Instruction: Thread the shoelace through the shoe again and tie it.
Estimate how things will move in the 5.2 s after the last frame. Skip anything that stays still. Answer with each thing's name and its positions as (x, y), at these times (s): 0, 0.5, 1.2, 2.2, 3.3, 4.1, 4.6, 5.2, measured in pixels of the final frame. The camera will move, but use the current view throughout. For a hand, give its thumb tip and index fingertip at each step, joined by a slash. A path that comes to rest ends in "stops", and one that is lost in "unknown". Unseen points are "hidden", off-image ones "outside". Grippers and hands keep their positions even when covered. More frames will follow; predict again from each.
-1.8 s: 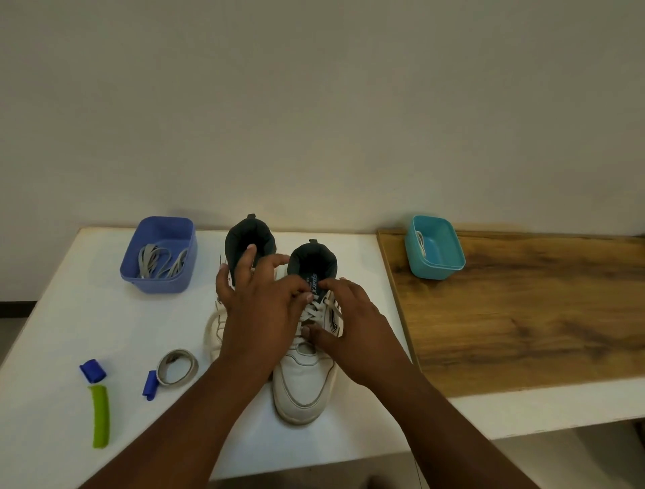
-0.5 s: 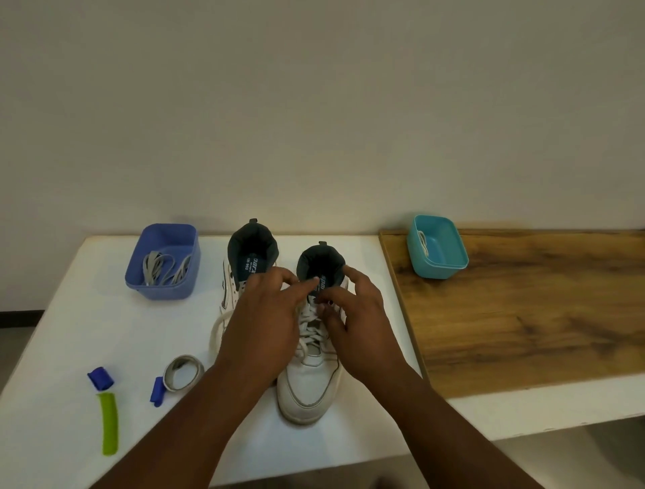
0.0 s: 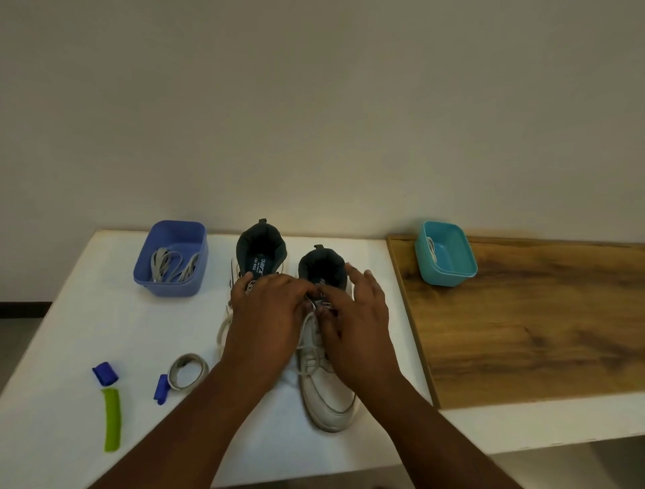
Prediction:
white shoelace: (315, 313) (325, 317) (326, 318) (333, 316) (350, 312) (338, 325) (319, 320) (323, 312)
left hand: (307, 301)/(312, 296) (307, 297)/(311, 292) (308, 300)/(311, 288) (315, 306)/(320, 293) (319, 305)/(313, 292) (304, 303)/(313, 288) (301, 301)/(315, 275) (295, 299)/(306, 290)
right hand: (324, 306)/(320, 289) (349, 299)/(354, 271) (350, 289)/(350, 267) (351, 290)/(338, 275) (484, 267)/(499, 249) (371, 299)/(369, 292) (326, 308)/(327, 277) (345, 301)/(339, 292)

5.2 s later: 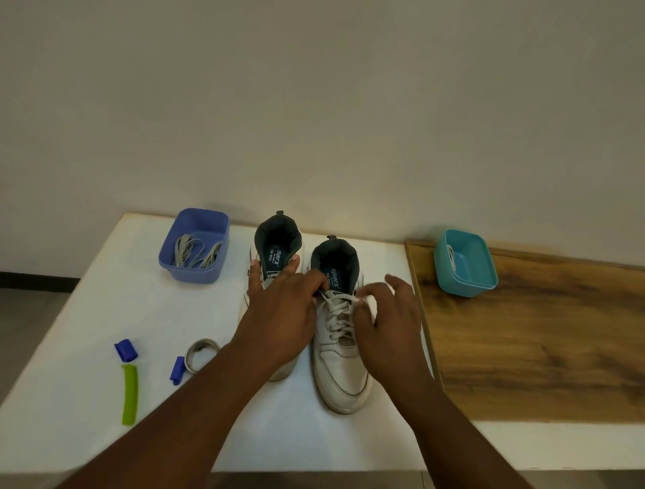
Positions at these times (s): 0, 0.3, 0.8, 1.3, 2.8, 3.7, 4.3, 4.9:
white shoelace: (340, 311) (333, 312) (331, 313) (328, 314) (342, 310) (358, 316) (338, 315) (337, 312)
left hand: (313, 295)/(325, 287) (307, 295)/(326, 289) (311, 299)/(330, 288) (310, 303)/(328, 285) (327, 300)/(331, 286) (334, 303)/(340, 295) (331, 298)/(329, 298) (315, 281)/(320, 283)
right hand: (363, 301)/(356, 292) (343, 304)/(337, 301) (347, 298)/(338, 301) (338, 302)/(335, 285) (388, 285)/(379, 290) (407, 278)/(402, 269) (341, 315)/(342, 283) (332, 320)/(345, 287)

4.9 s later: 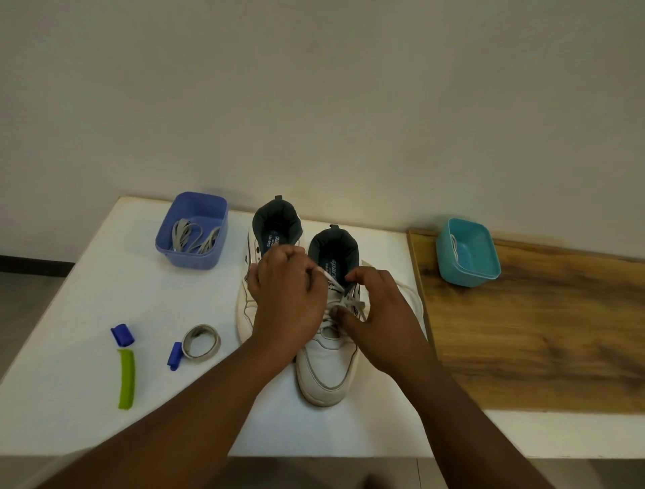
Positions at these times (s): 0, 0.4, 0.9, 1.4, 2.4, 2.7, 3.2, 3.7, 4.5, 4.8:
white shoelace: (338, 300) (345, 304) (344, 305) (331, 303) (324, 298) (320, 304) (333, 310) (341, 305) (344, 307) (334, 302)
left hand: (316, 269)/(321, 271) (339, 286)/(332, 285) (335, 288)/(332, 281) (299, 261)/(303, 231) (266, 235)/(283, 242) (212, 207)/(234, 246) (324, 291)/(328, 267) (342, 296)/(334, 287) (340, 294)/(335, 288) (317, 262)/(318, 266)
right hand: (333, 308)/(347, 275) (331, 312)/(345, 277) (329, 314)/(345, 277) (327, 314)/(347, 276) (329, 306)/(345, 270) (339, 299)/(358, 259) (353, 304)/(354, 265) (342, 306)/(336, 279) (339, 305)/(341, 286) (337, 310)/(341, 284)

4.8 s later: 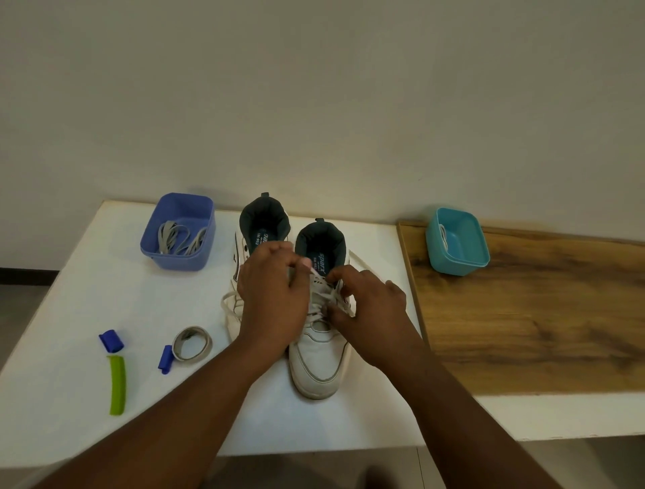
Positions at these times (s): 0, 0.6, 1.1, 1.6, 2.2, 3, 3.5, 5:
white shoelace: (321, 296) (316, 298) (308, 290) (323, 297) (311, 295) (299, 299) (314, 308) (305, 310)
left hand: (303, 257)/(305, 261) (303, 249)/(303, 248) (259, 237)/(262, 233) (308, 265)/(309, 262) (272, 254)/(276, 226) (228, 223)/(244, 227) (310, 285)/(307, 304) (297, 271)/(308, 273)

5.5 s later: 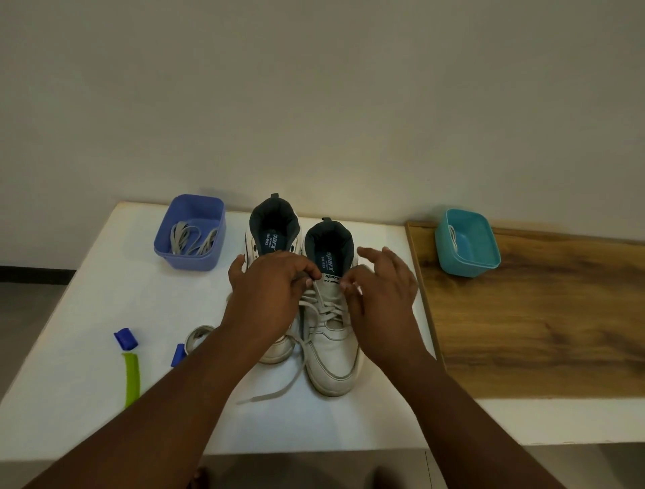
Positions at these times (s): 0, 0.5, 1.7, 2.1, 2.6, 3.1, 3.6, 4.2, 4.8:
white shoelace: (322, 308) (333, 304) (360, 303) (334, 312) (334, 312) (339, 310) (325, 312) (329, 308) (338, 303)
left hand: (306, 272)/(317, 274) (307, 273)/(317, 276) (308, 272)/(317, 276) (327, 277)/(327, 267) (324, 287)/(328, 281) (333, 301)/(337, 286) (319, 273)/(306, 285) (309, 270)/(304, 284) (311, 273)/(306, 288)
right hand: (347, 284)/(343, 286) (392, 265)/(384, 269) (448, 281)/(453, 277) (360, 288)/(343, 264) (366, 285)/(350, 276) (348, 294)/(340, 269) (333, 297)/(331, 297) (351, 285)/(347, 285) (372, 278)/(366, 277)

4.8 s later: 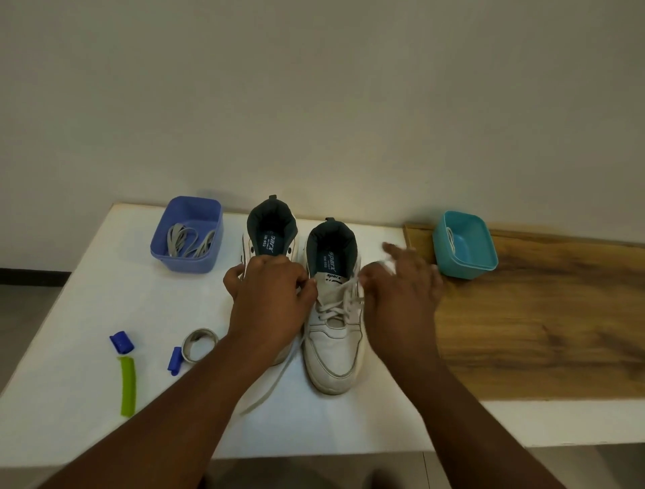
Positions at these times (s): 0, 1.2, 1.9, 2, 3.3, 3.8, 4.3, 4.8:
white shoelace: (337, 305) (323, 307) (360, 302) (354, 302) (339, 304) stops
left hand: (309, 275)/(304, 291) (310, 273)/(302, 290) (305, 272)/(298, 289) (308, 272)/(302, 285) (325, 286)/(322, 289) (322, 285)/(321, 287) (324, 292)/(321, 293) (328, 291)/(327, 286)
right hand: (370, 280)/(365, 280) (332, 300)/(326, 292) (394, 258)/(388, 280) (371, 297)/(375, 324) (360, 293)/(340, 281) stops

